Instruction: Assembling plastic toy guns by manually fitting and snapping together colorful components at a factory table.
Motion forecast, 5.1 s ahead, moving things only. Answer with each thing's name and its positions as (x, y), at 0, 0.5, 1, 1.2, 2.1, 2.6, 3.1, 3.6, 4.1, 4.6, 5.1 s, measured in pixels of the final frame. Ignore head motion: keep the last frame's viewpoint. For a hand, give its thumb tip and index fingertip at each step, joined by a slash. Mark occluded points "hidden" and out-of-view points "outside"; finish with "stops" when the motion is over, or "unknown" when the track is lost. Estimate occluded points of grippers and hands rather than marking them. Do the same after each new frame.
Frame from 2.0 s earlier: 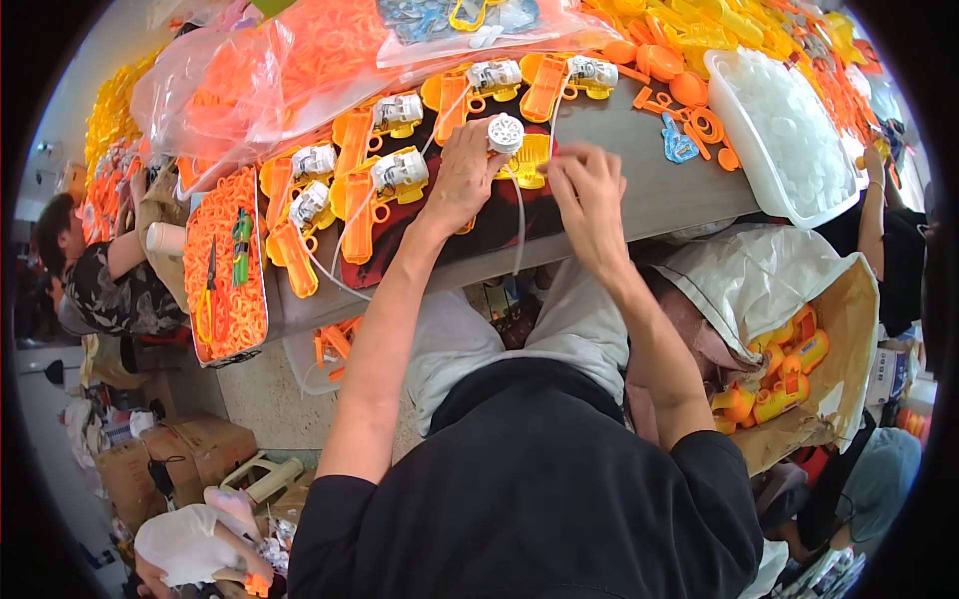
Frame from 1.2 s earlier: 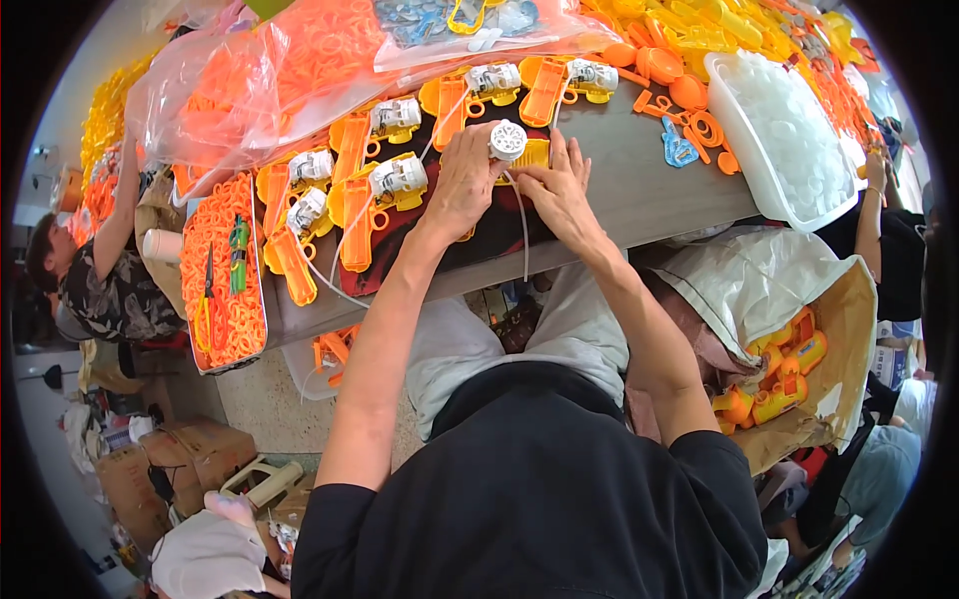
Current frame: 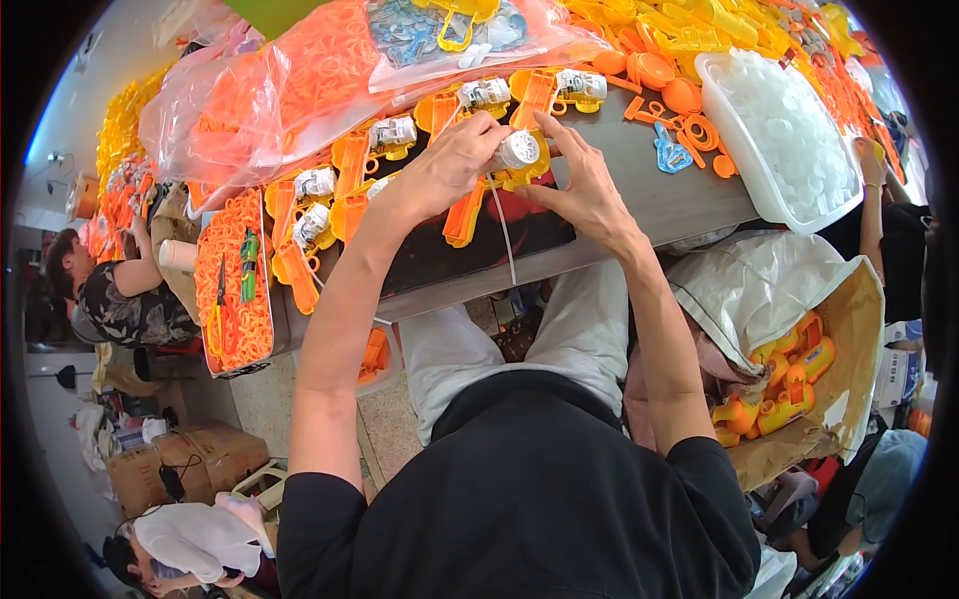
yellow toy gun shell with orange grip: (502, 180) (501, 175) (489, 191) (489, 192) (468, 186) (477, 184) stops
white motor mechanism with tube: (517, 150) (518, 147) (516, 158) (518, 156) (513, 183) (517, 190) (519, 186) (512, 177) (518, 176) (524, 175) (515, 174)
orange ring trigger: hidden hidden hidden hidden hidden hidden hidden (554, 217) (512, 219) (507, 217) (626, 147)
left hand: (497, 165)/(511, 137) (494, 163)/(503, 131) (489, 172)/(506, 142) (496, 178)/(507, 145) (504, 225)/(504, 202) (493, 208)/(505, 178) (494, 205)/(503, 176) (490, 220)/(476, 199) (479, 202)/(467, 190) (486, 194)/(468, 187) (484, 193)/(467, 183)
right hand: (522, 190)/(539, 112) (509, 187)/(534, 107) (504, 194)/(529, 115) (509, 193)/(528, 118) (526, 214)/(515, 176) (527, 199)/(525, 169) (663, 114)/(656, 108) (565, 223)/(566, 207) (512, 240)/(510, 222) (515, 237)/(494, 212) (509, 214)/(503, 185)

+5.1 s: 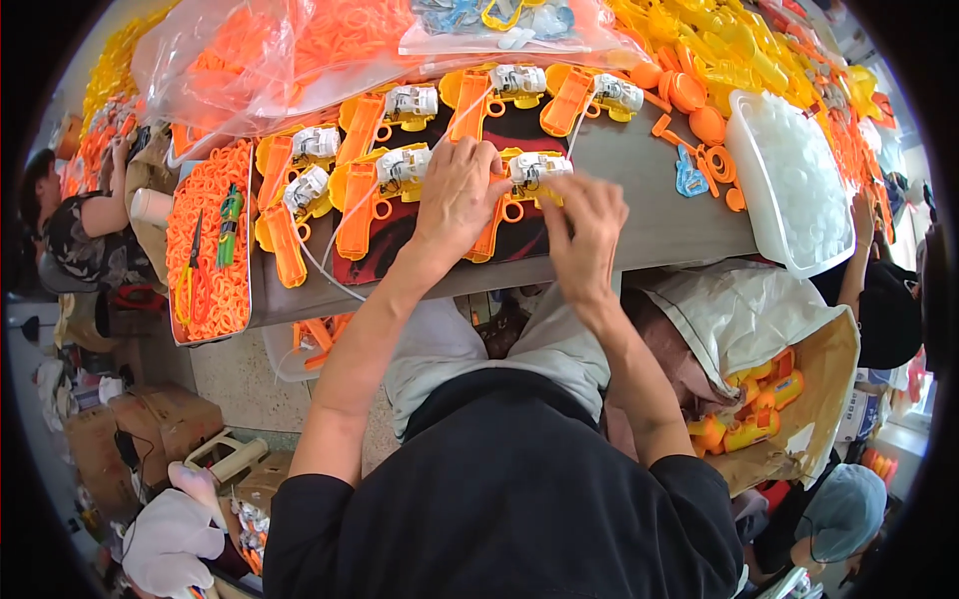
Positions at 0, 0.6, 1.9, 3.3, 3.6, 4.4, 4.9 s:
yellow toy gun shell with orange grip: (502, 177) (639, 208) (634, 137) stops
white motor mechanism with tube: (539, 169) (683, 212) (665, 122) stops
left hand: (507, 183)/(494, 170) (591, 190)/(597, 165) (559, 193)/(571, 169) (555, 195)/(569, 171) unknown
right hand: (533, 211)/(535, 181) (607, 216)/(628, 184) outside outside outside (689, 13)/(686, 5) outside

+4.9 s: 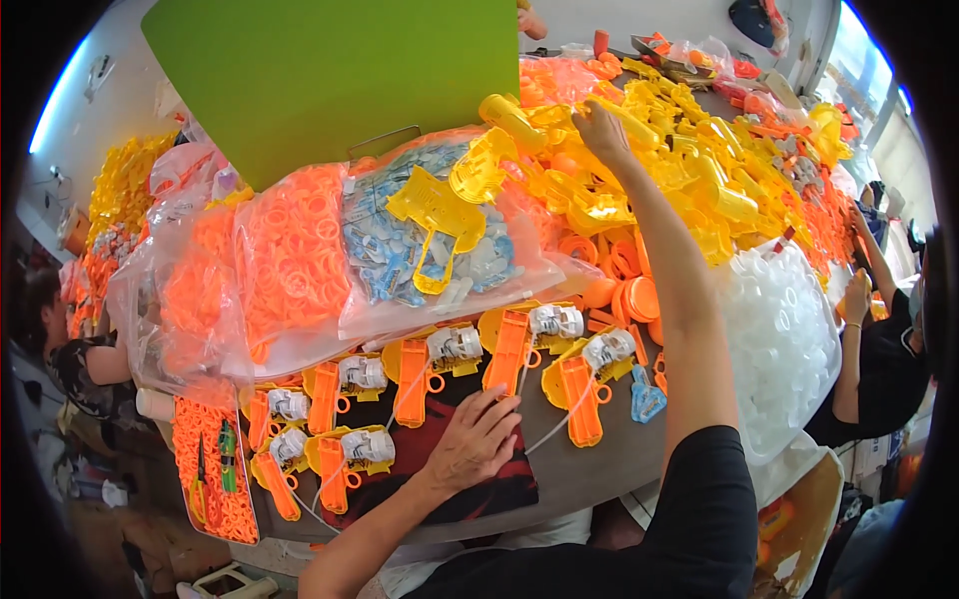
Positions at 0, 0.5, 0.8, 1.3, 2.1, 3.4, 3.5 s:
yellow toy gun shell: hidden hidden hidden hidden (472, 491) (459, 421) (457, 420)
left hand: (507, 438)/(515, 418) (507, 439)/(514, 419) (510, 441)/(518, 419) (509, 443)/(513, 423) (457, 541)/(457, 543) (318, 512)/(307, 505) (316, 515)/(305, 508)
right hand: (569, 119)/(581, 108) (616, 160)/(601, 137) (564, 137)/(567, 128) (605, 149)/(604, 143) (441, 466)/(458, 459) (475, 441)/(480, 414) (474, 441)/(478, 415)

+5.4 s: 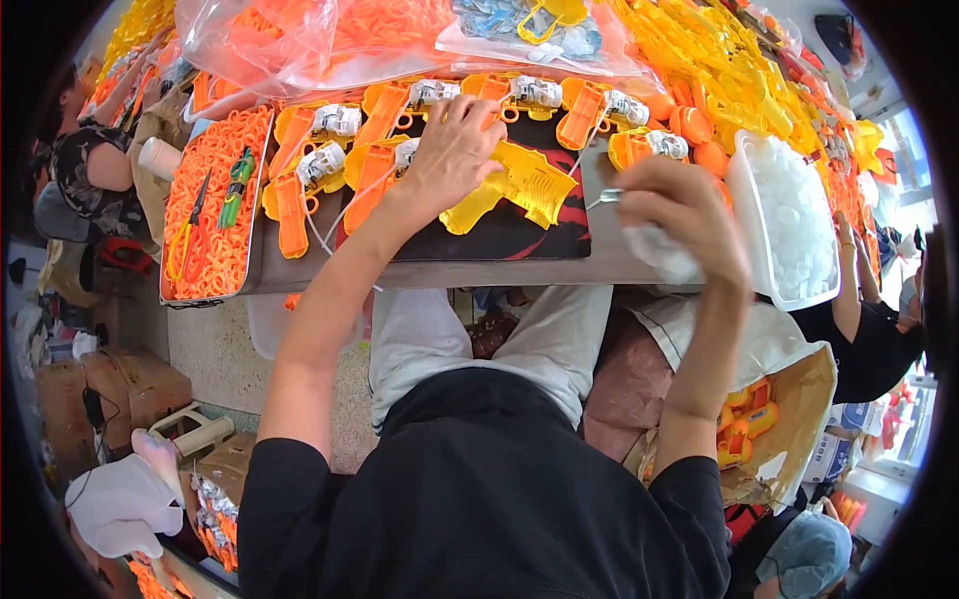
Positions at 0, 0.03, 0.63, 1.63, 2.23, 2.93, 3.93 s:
yellow toy gun shell: (517, 180) (521, 179) (531, 158) (546, 173) (553, 174) (543, 163) (543, 163)
orange battery grip: hidden hidden (648, 267) (648, 267) (637, 238) (655, 212) (507, 184)
white motor mechanism with tube: (659, 249) (634, 244) (549, 228) (549, 228) (549, 228) (553, 213) (553, 213)
left hand: (502, 163)/(501, 134) (505, 163)/(503, 133) (513, 167)/(516, 138) (526, 171)/(532, 149) (537, 188)/(533, 184) (557, 188)/(560, 180) (510, 211)/(510, 196)
right hand: (630, 199)/(624, 195) (598, 202)/(594, 197) (547, 189)/(557, 186) (548, 193)/(564, 189) (639, 260)/(659, 245) (656, 229)/(668, 214) (547, 210)/(582, 210)

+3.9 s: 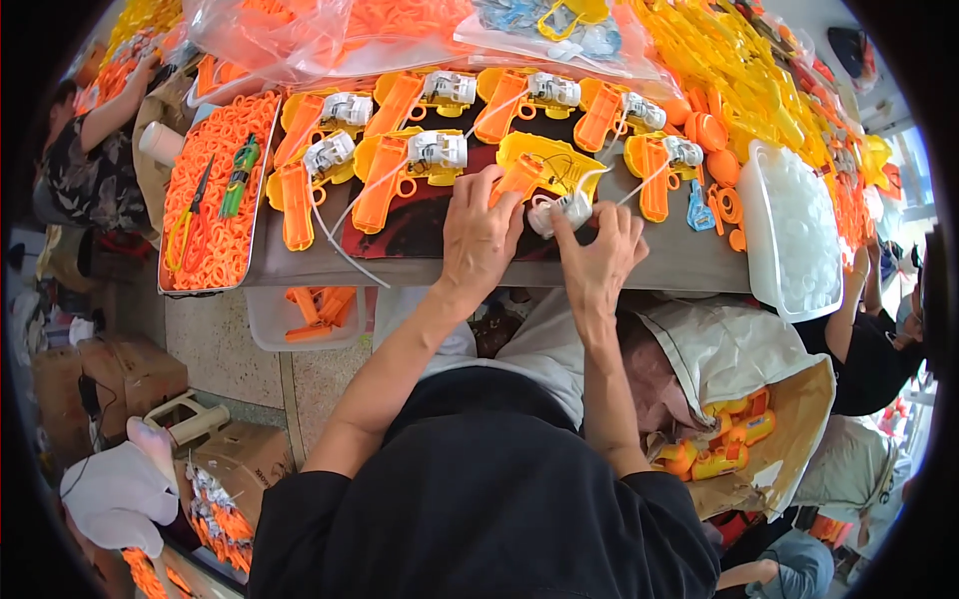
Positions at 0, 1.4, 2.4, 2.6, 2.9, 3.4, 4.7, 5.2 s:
yellow toy gun shell: (550, 162) (545, 155) (552, 161) (558, 164) (563, 165) (567, 177) (584, 205) (557, 170)
orange battery grip: (514, 183) (528, 175) (534, 166) (541, 152) (548, 160) (538, 159) (536, 190) (507, 218)
white motor mechanism with tube: (559, 213) (574, 208) (574, 208) (574, 208) (588, 198) (589, 171) (579, 166) (550, 148)
left hand: (516, 210)/(516, 195) (527, 200)/(528, 186) (531, 192)/(528, 179) (549, 170)/(551, 154) (552, 179)/(553, 155) (557, 186)/(558, 165) (566, 178)/(587, 143) (547, 165)/(553, 131)
right hand: (554, 210)/(588, 211) (566, 166)/(561, 152) (569, 169)/(565, 159) (568, 171)/(568, 161) (582, 218)/(579, 176) (610, 151)/(614, 171) (573, 240)/(592, 220) (551, 191)/(546, 172)

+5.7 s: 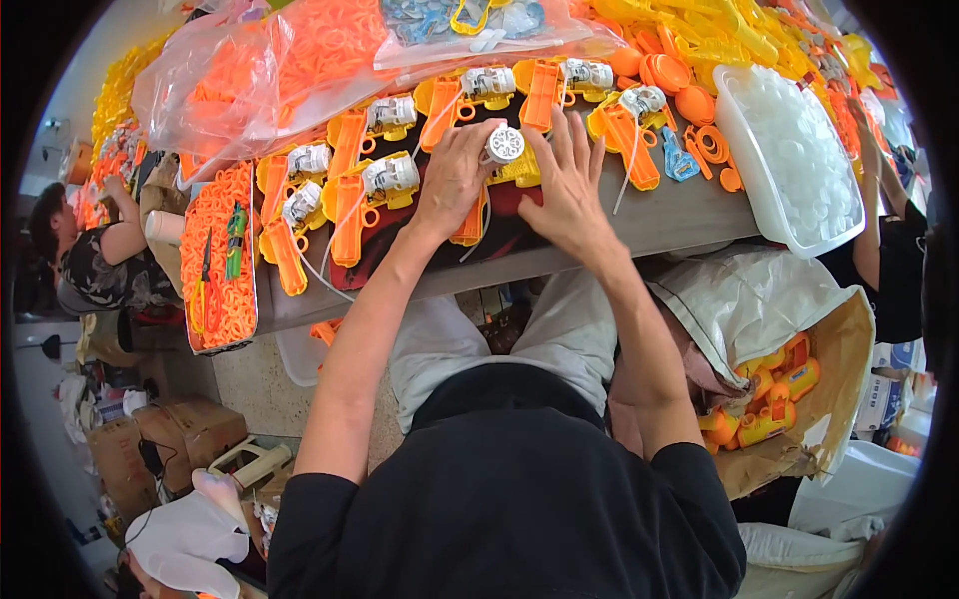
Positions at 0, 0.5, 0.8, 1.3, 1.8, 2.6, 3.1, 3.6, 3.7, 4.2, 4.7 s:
yellow toy gun shell: (518, 168) (515, 162) (512, 164) (506, 164) (515, 196) (468, 179) (495, 174) (502, 184) (501, 180) (474, 178) (478, 177)
orange battery grip: (469, 222) (454, 207) (453, 207) (442, 214) (451, 204) (466, 191) hidden hidden hidden (468, 181) (466, 189)
white motor mechanism with tube: (503, 144) (496, 138) (502, 137) (516, 139) (518, 181) (517, 177) (526, 181) (526, 177) (523, 176) (516, 177) (513, 185)
left hand: (504, 163)/(505, 122) (490, 157)/(496, 117) (495, 158)/(506, 126) (501, 156)/(505, 129) (512, 181)/(519, 161) (509, 224)/(509, 203) (503, 181)/(498, 175) (504, 179)/(498, 175) (505, 184)/(501, 174) (496, 218)/(506, 192) (490, 219)/(499, 183)
right hand: (527, 194)/(525, 132) (513, 191)/(532, 110) (511, 189)/(533, 112) (501, 182)/(538, 105) (524, 217)/(528, 161) (523, 213)/(527, 167) (529, 206)/(531, 167) (533, 208)/(523, 175) (533, 210)/(522, 177) (525, 200)/(526, 176) (548, 197)/(556, 168)

